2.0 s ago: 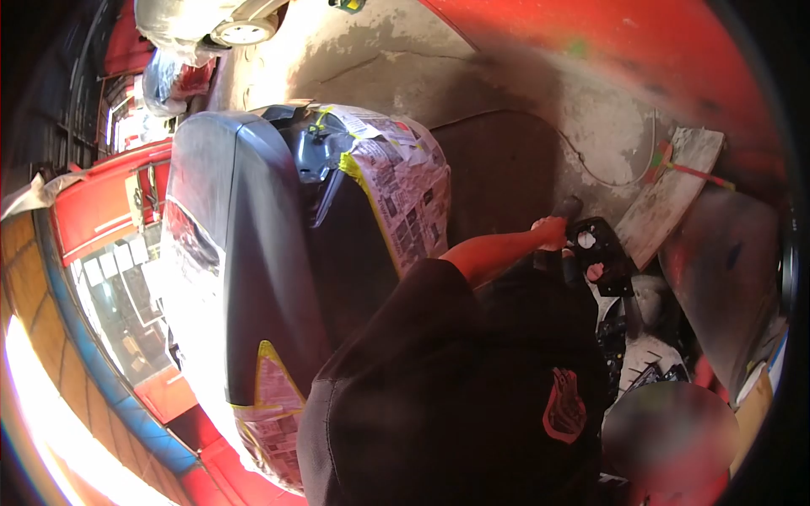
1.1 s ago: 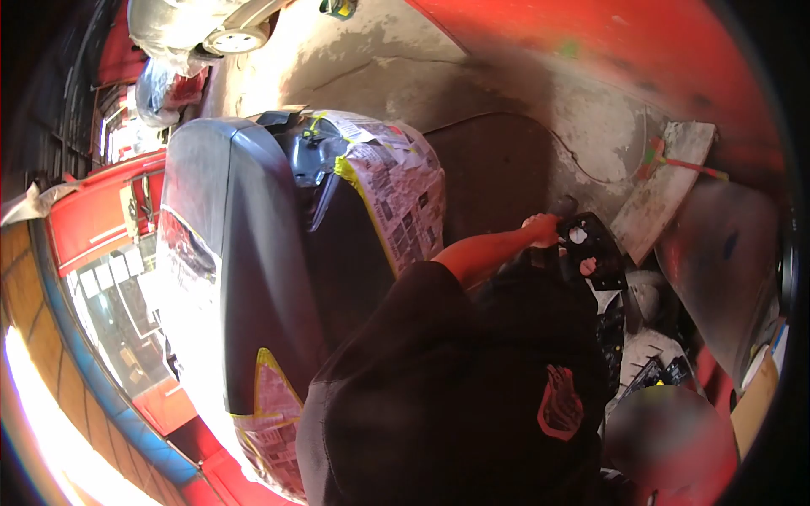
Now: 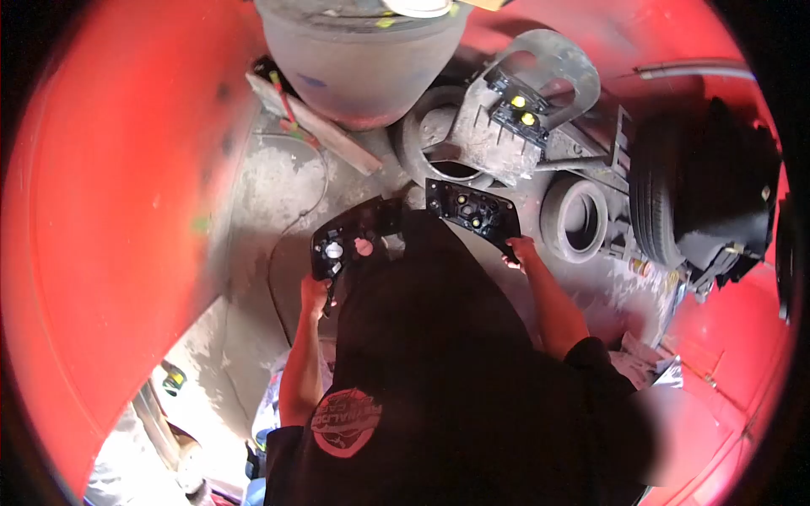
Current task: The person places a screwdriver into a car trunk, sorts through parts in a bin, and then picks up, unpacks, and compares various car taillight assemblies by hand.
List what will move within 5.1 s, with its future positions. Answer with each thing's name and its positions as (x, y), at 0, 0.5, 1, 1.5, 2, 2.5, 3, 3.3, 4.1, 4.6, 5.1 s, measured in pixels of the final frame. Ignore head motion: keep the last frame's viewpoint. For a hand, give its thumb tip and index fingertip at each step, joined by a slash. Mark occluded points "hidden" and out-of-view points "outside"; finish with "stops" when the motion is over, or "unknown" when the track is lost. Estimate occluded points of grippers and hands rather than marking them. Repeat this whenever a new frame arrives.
large black taillight assembly with white-masked sockets: (353, 235) (383, 209) (431, 189) (461, 169) (481, 158) (473, 160) (476, 156) (477, 157) (463, 157) (441, 138) (447, 156)
large black taillight assembly with pointed tip: (476, 211) (514, 186) (511, 128) (508, 134) stops
small taillight assembly with yellow-masked socket: (520, 96) (520, 96) (520, 96) (520, 96) (520, 96) (520, 96) (515, 93) (518, 89) (562, 140) (495, 175) (483, 163)
left hand: (330, 281)/(328, 277) (348, 255)/(346, 250) (398, 226)/(395, 223) (430, 194)/(424, 194) (449, 175)/(445, 171) (443, 177)/(439, 173) (449, 170)/(447, 167) (449, 171)/(446, 167) (435, 176)/(434, 175) (423, 175)/(416, 173) (432, 190)/(429, 189)
right hand: (507, 240)/(506, 240) (524, 228)/(523, 228) (524, 170)/(523, 169) (523, 171)/(525, 169) (529, 172)/(533, 162) (541, 115)/(548, 108) (539, 109)/(538, 95) (543, 103)/(546, 90) (568, 172)/(557, 168) (523, 193)/(514, 181) (509, 169)/(512, 165)

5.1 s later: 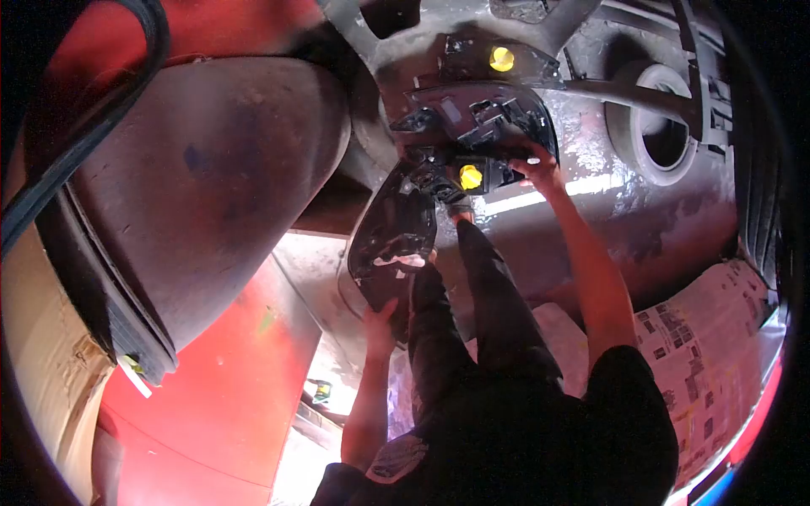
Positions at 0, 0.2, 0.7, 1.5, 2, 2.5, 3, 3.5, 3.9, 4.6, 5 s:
large black taillight assembly with white-masked sockets: (394, 234) (401, 228) (391, 228) (380, 108) (419, 29) (474, 30) (471, 41) (446, 57) stops
small taillight assembly with yellow-masked socket: (497, 61) (497, 61) (497, 61) (489, 41) (562, 66) (615, 204) (581, 231) (574, 251) (555, 268) (525, 283) (523, 283)
left hand: (392, 301)/(393, 292) (402, 295)/(402, 285) (393, 296)/(391, 285) (353, 210)/(345, 198) (353, 115)/(347, 106) (398, 63)/(391, 47) (405, 71)/(398, 55) (448, 205)/(433, 164) (446, 192)/(449, 140) (467, 196)/(463, 145) (472, 199)/(463, 150)
right hand: (513, 164)/(520, 142) (525, 159)/(536, 142) (535, 78)/(517, 31) (523, 66)/(524, 33) (607, 115)/(620, 90) (633, 251)/(634, 242) (605, 274)/(606, 263) (599, 284)/(597, 274) (580, 298)/(576, 288) (549, 311)/(544, 308) (542, 317)/(540, 308)

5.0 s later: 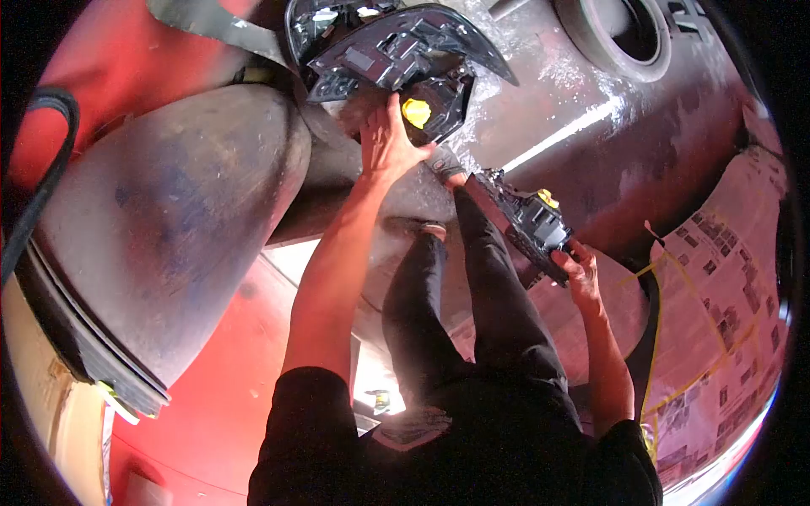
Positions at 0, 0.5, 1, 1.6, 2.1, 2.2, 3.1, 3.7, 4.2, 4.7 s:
small taillight assembly with yellow-masked socket: (416, 110) (400, 215) (306, 437) outside outside outside outside outside (300, 501) (295, 499)
small taillight assembly with yellow-masked socket: (524, 221) (548, 241) (468, 370) outside outside outside outside outside outside (377, 496)
left hand: (429, 145)/(393, 94) (416, 245)/(384, 206) (361, 446)/(321, 401) outside/(298, 505) outside outside outside outside/(264, 494) (321, 499)/(269, 466) (318, 498)/(268, 467)
right hand: (558, 255)/(554, 246) (575, 285)/(562, 274) (520, 420)/(467, 383) outside outside outside outside outside outside/(444, 503) outside/(442, 486)

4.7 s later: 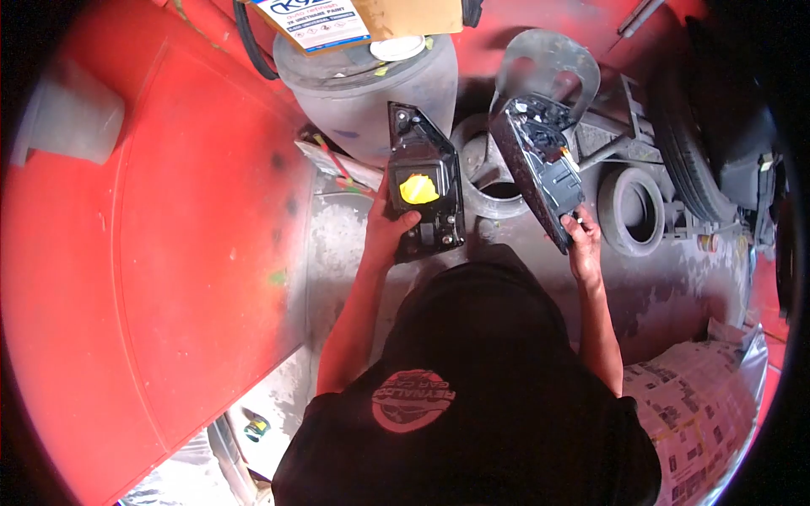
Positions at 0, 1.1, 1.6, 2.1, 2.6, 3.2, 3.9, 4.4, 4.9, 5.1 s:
small taillight assembly with yellow-masked socket: (424, 185) (403, 164) (404, 167) (411, 173) (409, 176) (360, 180) (325, 185) (323, 183) (349, 176) (353, 173)
small taillight assembly with yellow-masked socket: (540, 175) (528, 180) (524, 177) (524, 172) (533, 164) (517, 153) (505, 142) (505, 138) (517, 131) (519, 134)
left hand: (422, 216)/(396, 171) (412, 217)/(371, 163) (412, 220)/(374, 162) (411, 221)/(376, 163) (391, 215)/(384, 176) (325, 210)/(386, 187) (330, 205)/(386, 199) (310, 200)/(372, 170) (331, 231)/(398, 173) (344, 232)/(375, 173)
right hand: (567, 218)/(560, 205) (557, 220)/(549, 213) (554, 214)/(547, 209) (552, 210)/(545, 206) (556, 206)/(548, 204) (550, 201)/(533, 183) (546, 197)/(526, 171) (548, 200)/(549, 176) (558, 189)/(523, 183) (555, 186)/(522, 183)

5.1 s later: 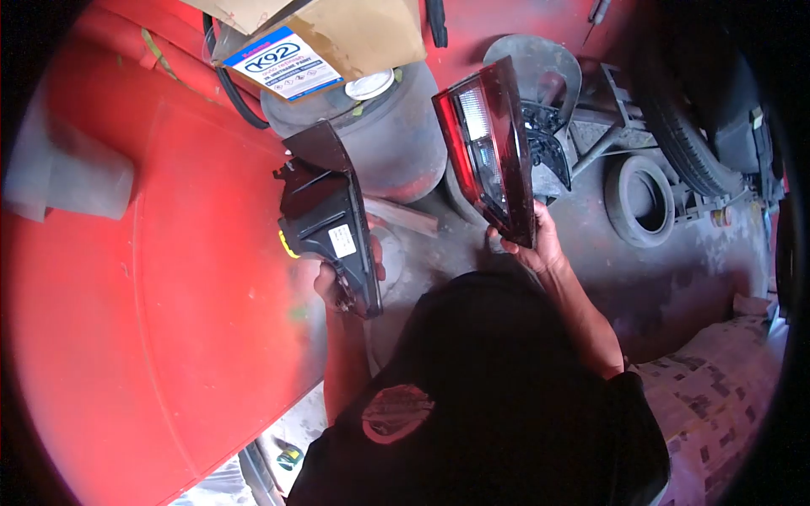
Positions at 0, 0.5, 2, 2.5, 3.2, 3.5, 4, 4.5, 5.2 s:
small taillight assembly with yellow-masked socket: (329, 216) (357, 219) (369, 228) (379, 226) (393, 226) (391, 228) (392, 231) (417, 216) (486, 189)
small taillight assembly with yellow-masked socket: (487, 151) (489, 156) (473, 186) (477, 200) (488, 210) (489, 212) (489, 219) (504, 232) (545, 244)
left hand: (325, 269)/(352, 212) (359, 258)/(360, 230) (372, 262)/(353, 227) (381, 256)/(362, 222) (394, 255)/(376, 221) (393, 257)/(375, 224) (392, 261)/(378, 230) (409, 241)/(409, 216) (476, 201)/(483, 183)
right hand: (530, 195)/(498, 198) (527, 200)/(497, 202) (518, 222)/(492, 225) (515, 229)/(496, 236) (520, 233)/(505, 241) (521, 234)/(506, 243) (522, 241)/(510, 248) (534, 256)/(529, 254) (561, 263)/(558, 270)

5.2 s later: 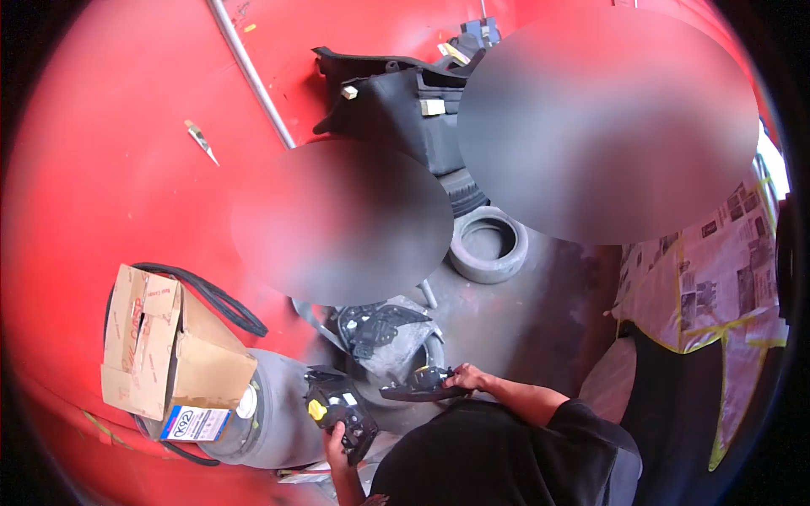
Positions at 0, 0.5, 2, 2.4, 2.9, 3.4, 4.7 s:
small taillight assembly with yellow-masked socket: (339, 412) (349, 414) (360, 425) (363, 418) (379, 406) (390, 403) (361, 334)
small taillight assembly with yellow-masked socket: (424, 386) (428, 383) (426, 383) (424, 377) (392, 362) (385, 354) (401, 350)
left hand: (339, 424)/(337, 410) (345, 420)/(348, 409) (360, 429)/(357, 419) (363, 422)/(359, 416) (380, 409)/(378, 411) (391, 405)/(389, 408) (367, 334)/(349, 340)
right hand: (444, 384)/(453, 385) (450, 384)/(455, 382) (446, 378)/(456, 375) (442, 372)/(450, 368) (410, 358)/(411, 349) (404, 348)/(399, 337) (408, 355)/(405, 335)

